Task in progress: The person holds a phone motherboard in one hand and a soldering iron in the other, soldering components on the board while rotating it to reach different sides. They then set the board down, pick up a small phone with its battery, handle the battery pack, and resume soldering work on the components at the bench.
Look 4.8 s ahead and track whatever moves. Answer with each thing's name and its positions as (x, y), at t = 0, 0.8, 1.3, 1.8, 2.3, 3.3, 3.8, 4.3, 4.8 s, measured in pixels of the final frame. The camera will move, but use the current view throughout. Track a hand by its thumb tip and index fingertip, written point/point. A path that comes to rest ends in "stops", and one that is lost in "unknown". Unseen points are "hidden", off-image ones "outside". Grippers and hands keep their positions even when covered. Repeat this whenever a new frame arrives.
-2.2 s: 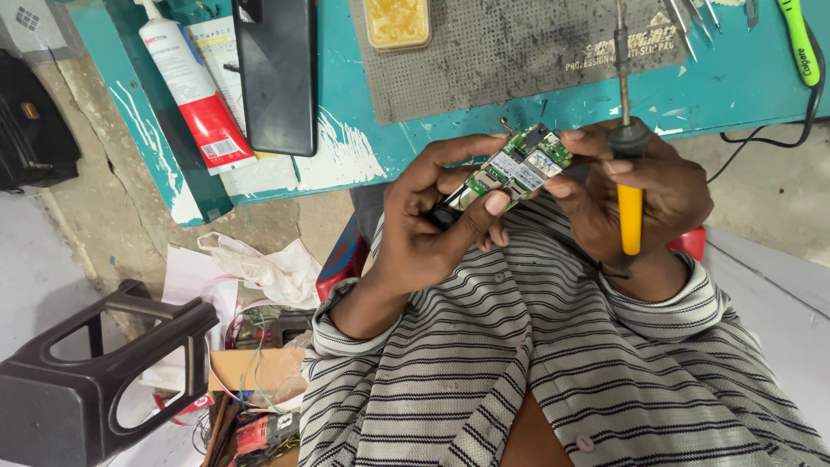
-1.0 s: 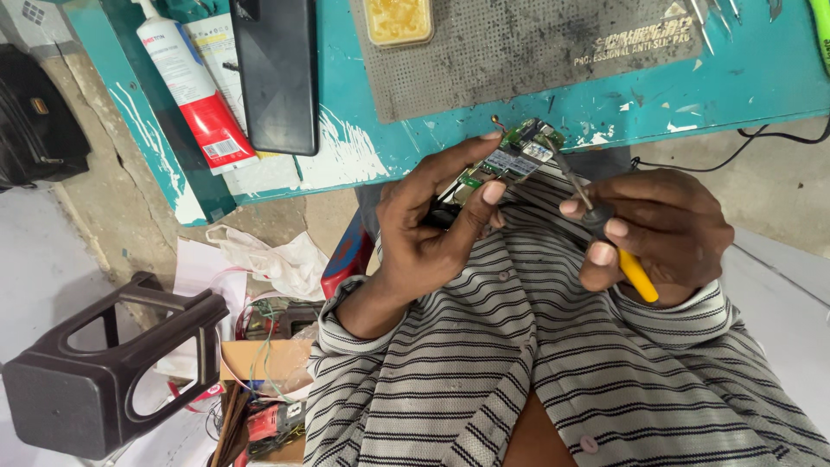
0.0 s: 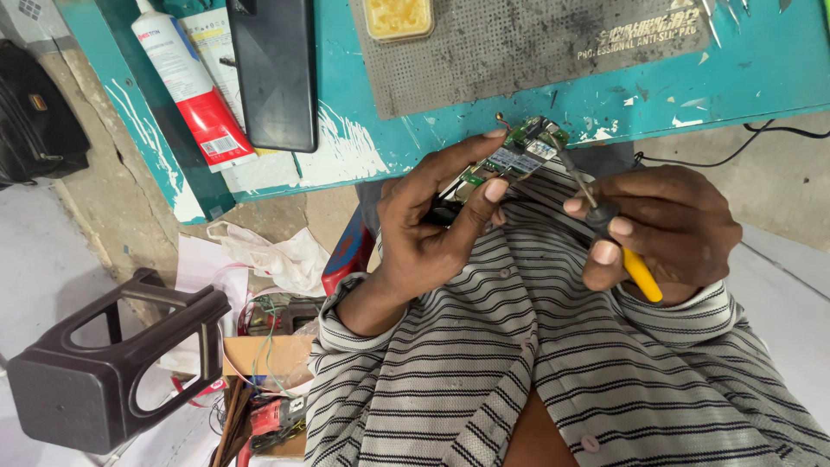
right hand: (588, 241)/(619, 220) (589, 242)/(621, 223) (587, 245)/(621, 222) (587, 250)/(620, 223) (584, 251)/(620, 222) (582, 259)/(618, 223) (584, 266)/(619, 226) (584, 258)/(620, 223) (584, 257)/(620, 222)

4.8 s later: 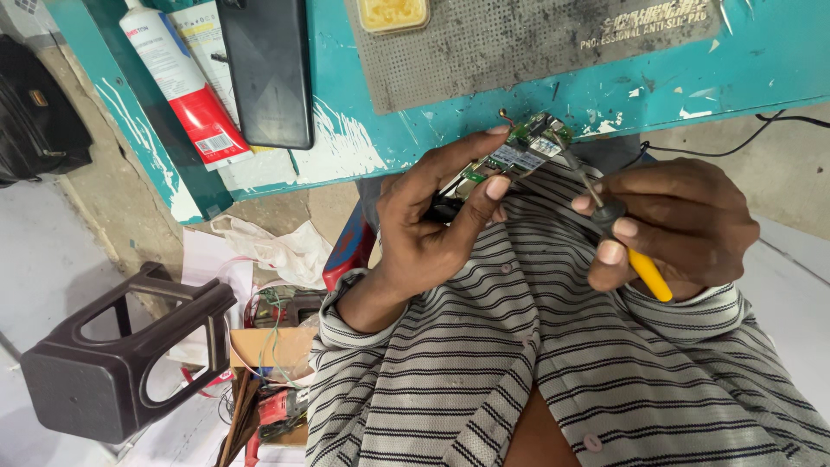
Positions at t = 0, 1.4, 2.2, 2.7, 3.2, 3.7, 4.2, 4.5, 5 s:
phone motherboard with small screen: (504, 165) (507, 163) (508, 161) (509, 160) (511, 159) (512, 158) (512, 157) (521, 158) (531, 161)
yellow-handled soldering iron: (616, 227) (617, 225) (618, 222) (622, 220) (623, 219) (624, 218) (690, 198) (664, 165) (670, 168)
left hand: (500, 185)/(495, 142) (501, 184)/(496, 144) (504, 181)/(499, 142) (504, 179)/(500, 137) (508, 179)/(504, 136) (507, 179)/(503, 139) (505, 180)/(498, 130) (514, 183)/(507, 132) (521, 185)/(523, 135)
right hand: (587, 259)/(625, 222) (591, 248)/(629, 220) (596, 240)/(630, 217) (592, 251)/(630, 217) (596, 245)/(636, 218) (598, 249)/(637, 217) (689, 196)/(694, 164) (592, 179)/(653, 155) (590, 175)/(654, 165)

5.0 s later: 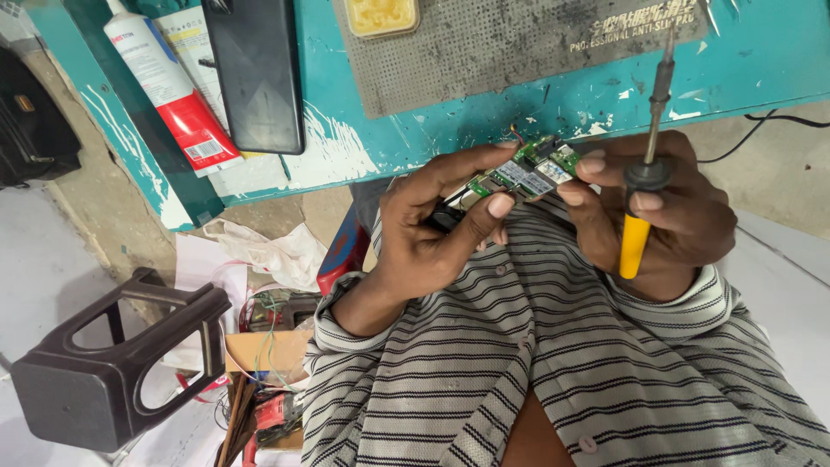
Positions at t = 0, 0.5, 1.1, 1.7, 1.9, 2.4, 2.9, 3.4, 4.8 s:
phone motherboard with small screen: (510, 180) (508, 180) (500, 165) (491, 108) (496, 104) (478, 118) (480, 112) (483, 122) (463, 74)
yellow-handled soldering iron: (645, 188) (642, 186) (628, 162) (621, 99) (607, 88) (617, 102) (628, 99) (625, 114) (668, 100)
left hand: (501, 203)/(502, 154) (501, 200)/(502, 155) (499, 193)/(490, 134) (471, 143)/(479, 128) (481, 155)/(490, 130) (477, 141)/(434, 86) (474, 137)/(457, 92) (474, 147)/(459, 104) (459, 98)/(449, 52)
right hand: (570, 193)/(628, 187) (565, 187)/(624, 180) (562, 171)/(616, 156) (580, 108)/(620, 54) (548, 106)/(599, 59) (548, 116)/(617, 69) (574, 103)/(631, 57) (559, 118)/(627, 74) (619, 93)/(673, 67)

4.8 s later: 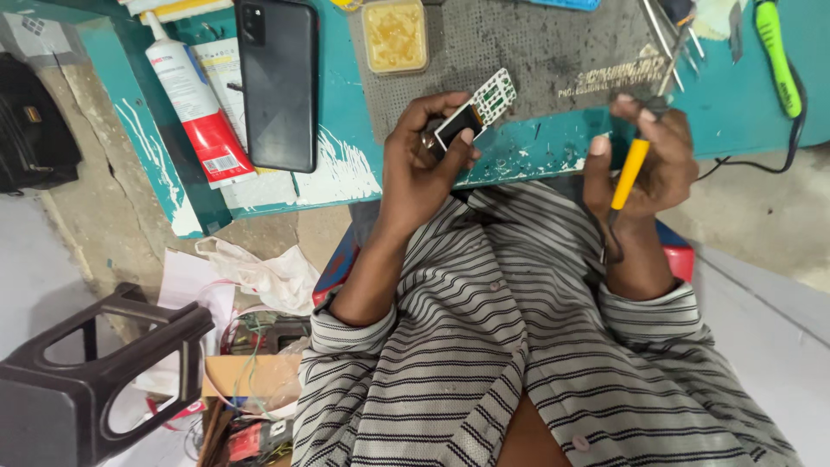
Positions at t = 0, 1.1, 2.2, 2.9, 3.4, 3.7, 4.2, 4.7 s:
phone motherboard with small screen: (475, 112) (498, 74) (501, 48) (480, 87) (474, 96) stops
yellow-handled soldering iron: (642, 140) (613, 137) (604, 101) (604, 143) (609, 149) (598, 155) (589, 149) (594, 143)
left hand: (472, 131)/(464, 93) (476, 90)/(474, 56) (491, 62)/(483, 14) (443, 136)/(436, 149) (443, 150)/(440, 134) (413, 150)/(410, 110) (414, 115)/(350, 84) (396, 90)/outside
right hand: (603, 133)/(645, 115) (583, 125)/(607, 109) (576, 93)/(597, 68) (576, 130)/(601, 115) (577, 142)/(605, 123) (569, 146)/(591, 127) (560, 141)/(582, 123) (564, 135)/(588, 117)

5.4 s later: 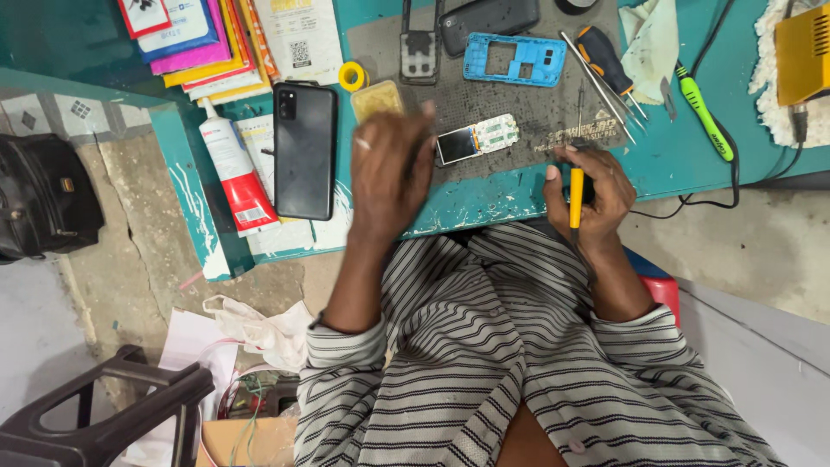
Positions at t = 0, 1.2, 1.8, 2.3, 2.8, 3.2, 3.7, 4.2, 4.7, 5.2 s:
yellow-handled soldering iron: (577, 170) (629, 173) (607, 180) (614, 181) (680, 155) outside outside hidden hidden hidden
left hand: (435, 140)/(428, 102) (458, 166)/(448, 155) (421, 207)/(403, 158) (404, 216)/(394, 157) (400, 221)/(390, 158) (404, 219)/(388, 157) (404, 220)/(394, 166) (395, 217)/(382, 164) stops
right hand: (552, 166)/(569, 150) (609, 174)/(632, 176) (589, 198)/(605, 171) (602, 197)/(628, 183) (657, 185)/(666, 176) outside outside outside outside (769, 204)/(776, 185)

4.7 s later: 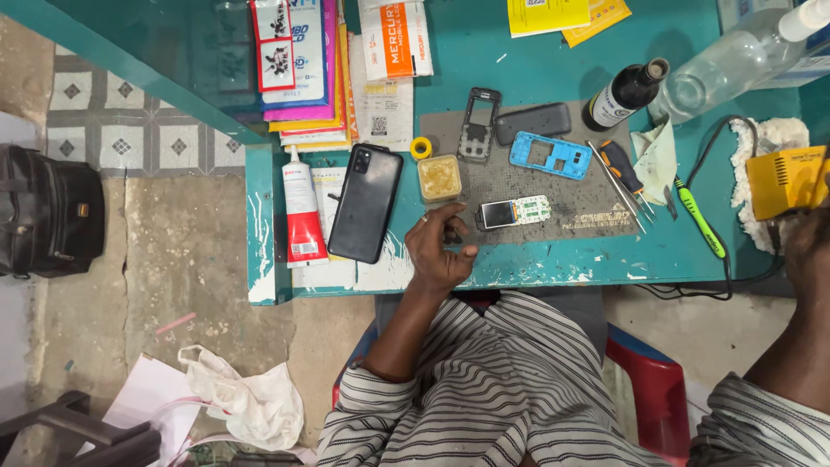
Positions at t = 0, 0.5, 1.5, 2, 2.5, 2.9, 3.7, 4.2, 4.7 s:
phone motherboard with small screen: (514, 211) (514, 211) (515, 225) (536, 225) (537, 229) (530, 229) (530, 219) (541, 219) (531, 226)
left hand: (480, 244)/(464, 206) (485, 242)/(466, 208) (500, 239)/(479, 217) (532, 240)/(518, 207) (531, 237)/(538, 214) (522, 234)/(525, 220) (518, 224)/(523, 203) (531, 229)/(511, 194) (530, 218)/(525, 206)
right hand: (812, 182)/(810, 183) (790, 267)/(794, 251) (525, 248)/(529, 204) (537, 236)/(557, 195) (535, 243)/(573, 211) (531, 250)/(562, 222) (538, 237)/(554, 217) (550, 228)/(565, 209) (543, 236)/(556, 216)

